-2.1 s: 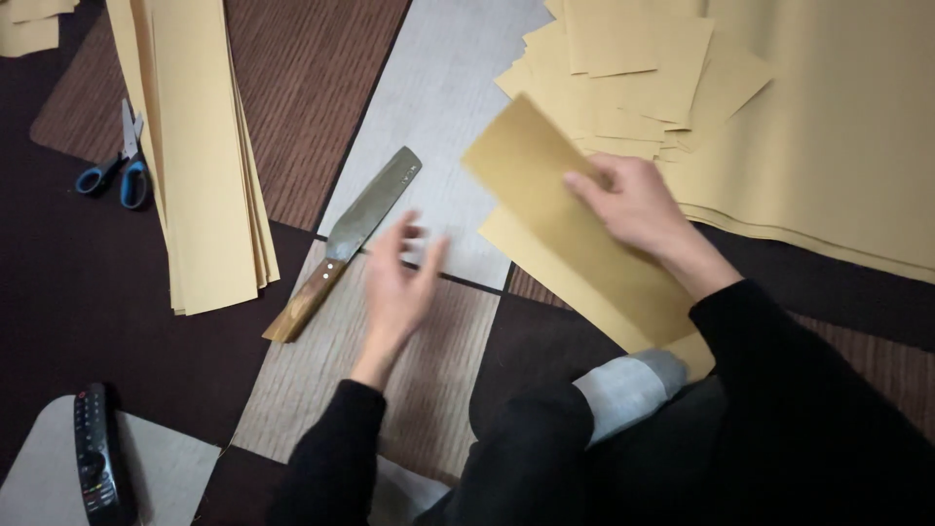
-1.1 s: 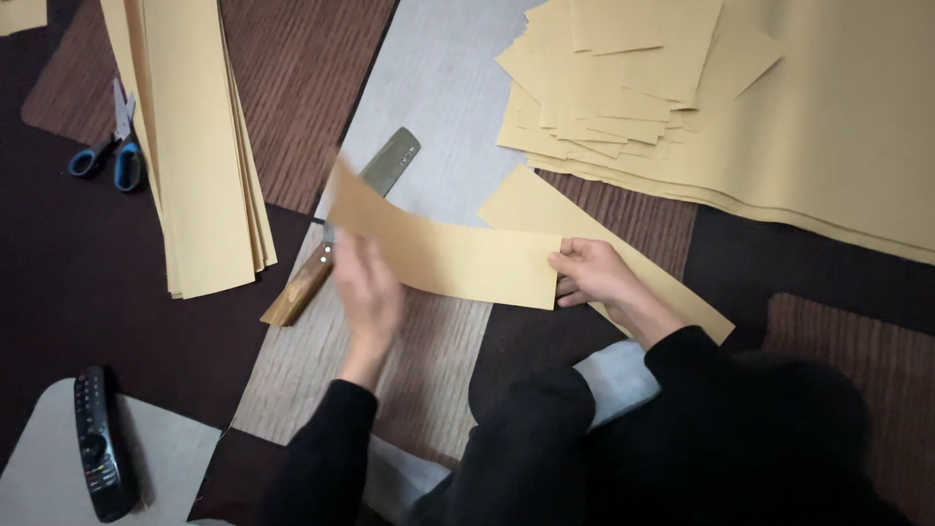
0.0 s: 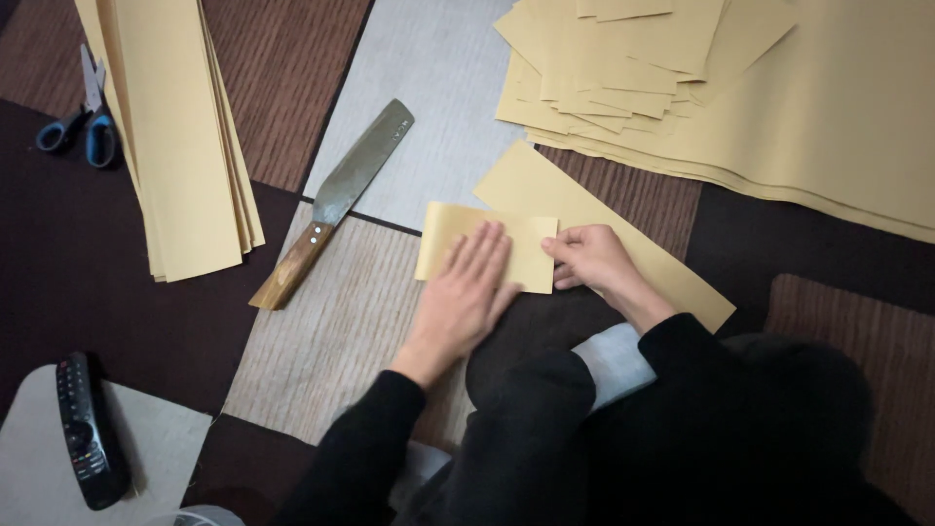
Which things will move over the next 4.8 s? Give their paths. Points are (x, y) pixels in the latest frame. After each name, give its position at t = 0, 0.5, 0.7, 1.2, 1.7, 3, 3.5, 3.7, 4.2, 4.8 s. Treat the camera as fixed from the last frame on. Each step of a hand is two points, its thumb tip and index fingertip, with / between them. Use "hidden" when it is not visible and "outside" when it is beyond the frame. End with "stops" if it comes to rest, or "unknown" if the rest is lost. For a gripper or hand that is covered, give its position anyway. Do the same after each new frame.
left hand: (523, 285)/(509, 236) (440, 270)/(441, 225) (439, 269)/(443, 225) (439, 270)/(442, 226) (440, 270)/(443, 227) (440, 271)/(442, 229) (440, 271)/(440, 227) (444, 272)/(439, 227) (446, 314)/(438, 266) (448, 331)/(441, 281)
right hand: (543, 242)/(546, 250) (547, 241)/(548, 250) (547, 242)/(547, 250) (549, 242)/(549, 250) (548, 242)/(549, 251) (492, 231)/(488, 224) (456, 250)/(441, 232) (453, 250)/(438, 228) (452, 249)/(440, 227) (448, 258)/(429, 236)

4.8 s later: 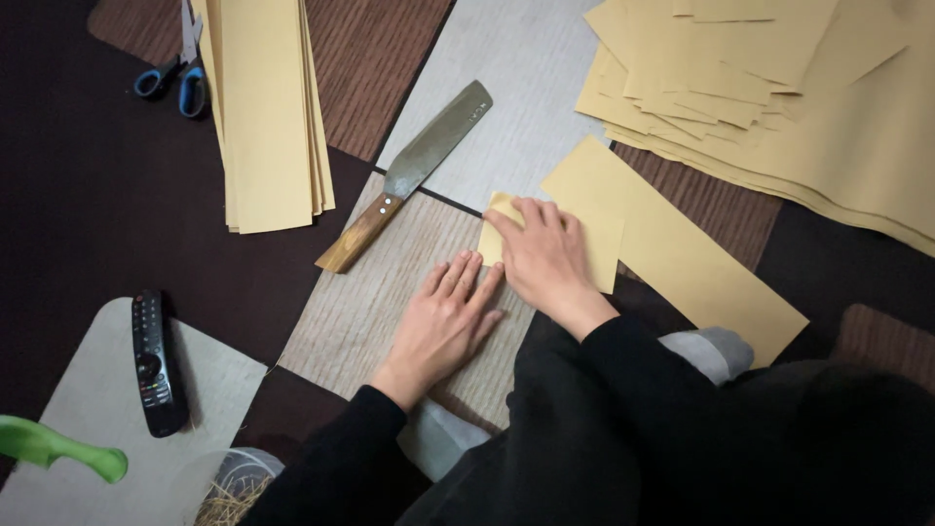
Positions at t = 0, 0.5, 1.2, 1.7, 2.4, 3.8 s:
yellow paper strip: (552, 244) (552, 241) (552, 239) (543, 238) (607, 259) (653, 248)
left hand: (502, 314)/(501, 265) (505, 316)/(503, 264) (504, 313)/(498, 263) (499, 232)/(483, 226) (559, 204)/(559, 214) (381, 219)/(355, 168)
right hand: (507, 243)/(491, 219) (512, 222)/(496, 198) (515, 207)/(505, 171) (533, 254)/(538, 205) (602, 210)/(605, 205) (645, 259)/(651, 262)

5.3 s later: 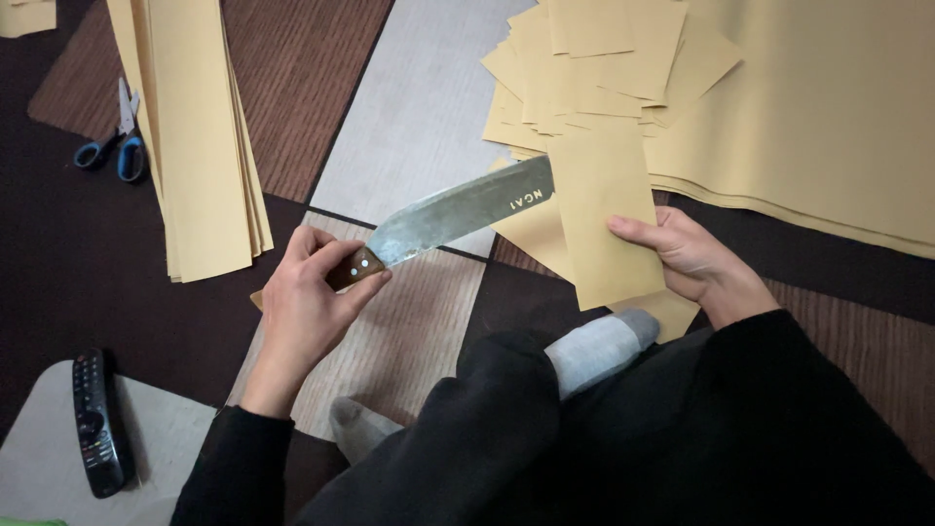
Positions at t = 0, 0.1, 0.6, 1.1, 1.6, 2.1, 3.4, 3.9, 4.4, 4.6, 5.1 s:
yellow paper strip: (605, 216) (605, 218) (603, 219) (598, 219) (599, 218) (600, 218) (563, 248) (582, 248) (578, 248) (566, 253) (610, 248)
knife with wooden handle: (409, 237) (410, 235) (407, 236) (405, 235) (406, 235) (409, 235) (477, 228) (462, 233) (467, 238) (478, 231) (438, 238)
left hand: (386, 282)/(363, 250) (387, 281)/(364, 249) (388, 280)/(363, 250) (386, 280)/(362, 250) (385, 281)/(362, 249) (389, 282)/(366, 250) (450, 265)/(434, 235) (432, 275)/(418, 239) (435, 278)/(423, 246) (450, 269)/(435, 238) (408, 281)/(391, 246)
right hand: (607, 223)/(598, 226) (608, 223)/(598, 226) (603, 226)/(596, 227) (600, 226)/(591, 226) (601, 227)/(593, 227) (601, 225)/(592, 226) (560, 261)/(571, 270) (581, 261)/(589, 265) (574, 261)/(586, 265) (562, 267)/(573, 272) (606, 259)/(614, 263)

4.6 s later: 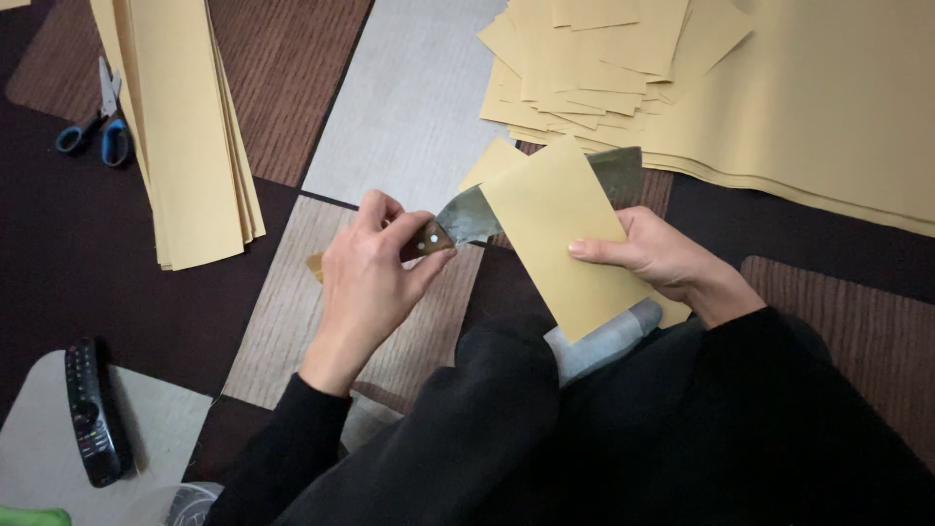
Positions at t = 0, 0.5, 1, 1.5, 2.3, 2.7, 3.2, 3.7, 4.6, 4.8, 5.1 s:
yellow paper strip: (567, 238) (612, 232) (569, 242) (611, 233) (615, 244) (581, 252) (620, 253) (578, 268) (575, 278) (577, 279) (589, 281)
knife with wooden handle: (475, 216) (433, 224) (478, 218) (442, 220) (449, 219) (498, 221) (460, 221) (504, 221) (501, 223) (495, 222) (469, 225)
left hand: (446, 256)/(431, 223) (403, 268)/(385, 233) (450, 256)/(437, 226) (411, 265)/(395, 227) (417, 261)/(402, 225) (470, 257)/(454, 226) (430, 264)/(414, 229) (473, 258)/(460, 228) (468, 260)/(458, 231) (460, 261)/(449, 229) (434, 264)/(423, 229)
right hand: (563, 252)/(573, 257) (608, 244)/(616, 248) (564, 260)/(575, 263) (611, 251)/(616, 256) (612, 262)/(623, 265) (584, 269)/(595, 270) (620, 275)/(634, 280) (577, 289)/(595, 291) (574, 296)/(586, 295) (574, 297)/(591, 298) (576, 299)/(596, 304)

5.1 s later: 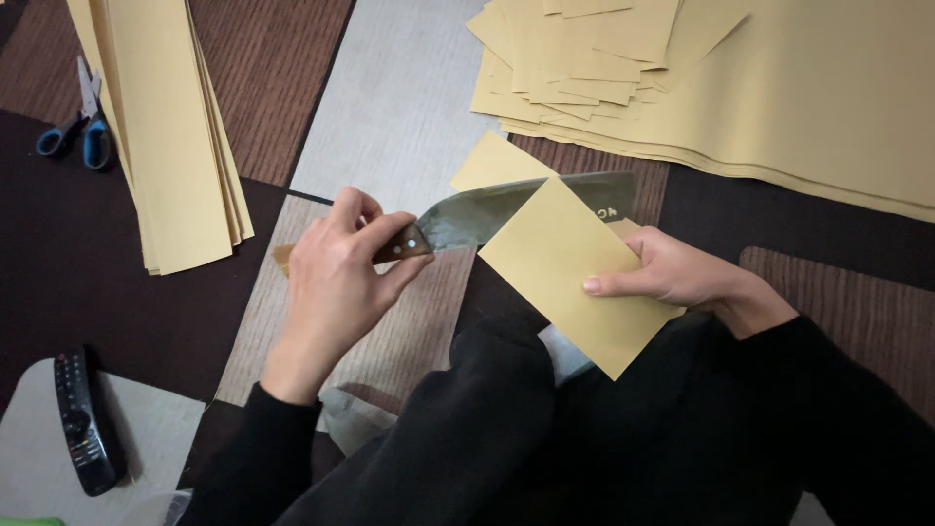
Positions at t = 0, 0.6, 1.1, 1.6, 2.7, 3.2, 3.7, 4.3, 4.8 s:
yellow paper strip: (581, 276) (579, 251) (548, 224) (534, 181) (595, 80) stops
yellow paper strip: (495, 162) (495, 162) (495, 162) (495, 162) (592, 212) (586, 204) (530, 252) (395, 210) (433, 196)
knife with wooden handle: (457, 222) (305, 192) (291, 204) stops
left hand: (423, 263)/(410, 227) (312, 231)/(281, 224) (412, 221)/(395, 194) (508, 213)/(496, 222) (503, 254)/(496, 237) (481, 247)/(475, 238) (410, 182)/(441, 191) (301, 202)/(303, 204) (460, 250)/(466, 203)
right hand: (569, 295)/(590, 300) (577, 276)/(590, 282) (539, 242)/(551, 253) (569, 239)/(567, 238) (578, 250)/(597, 184) (583, 212)/(588, 192) (507, 251)/(501, 245) (534, 263)/(534, 258) (521, 224)/(529, 233)

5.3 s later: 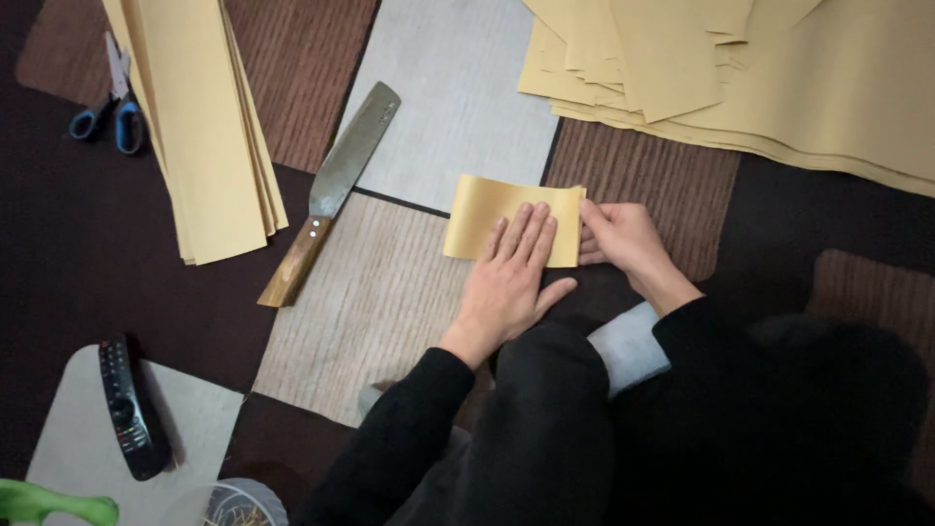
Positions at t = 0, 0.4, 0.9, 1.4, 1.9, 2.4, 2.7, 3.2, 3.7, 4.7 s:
left hand: (577, 285)/(553, 218) (572, 282)/(551, 214) (471, 247)/(465, 199) (471, 245)/(466, 199) (473, 247)/(467, 199) (474, 247)/(468, 201) (474, 247)/(466, 202) (473, 249)/(466, 202) (475, 249)/(467, 201) (464, 301)/(453, 251)
right hand: (578, 201)/(568, 222) (569, 215)/(572, 225) (569, 217)/(571, 228) (569, 216)/(572, 227) (568, 215)/(572, 228) (570, 215)/(572, 227) (570, 215)/(573, 227) (556, 209)/(563, 197) (475, 219)/(460, 193) (461, 240)/(446, 213)

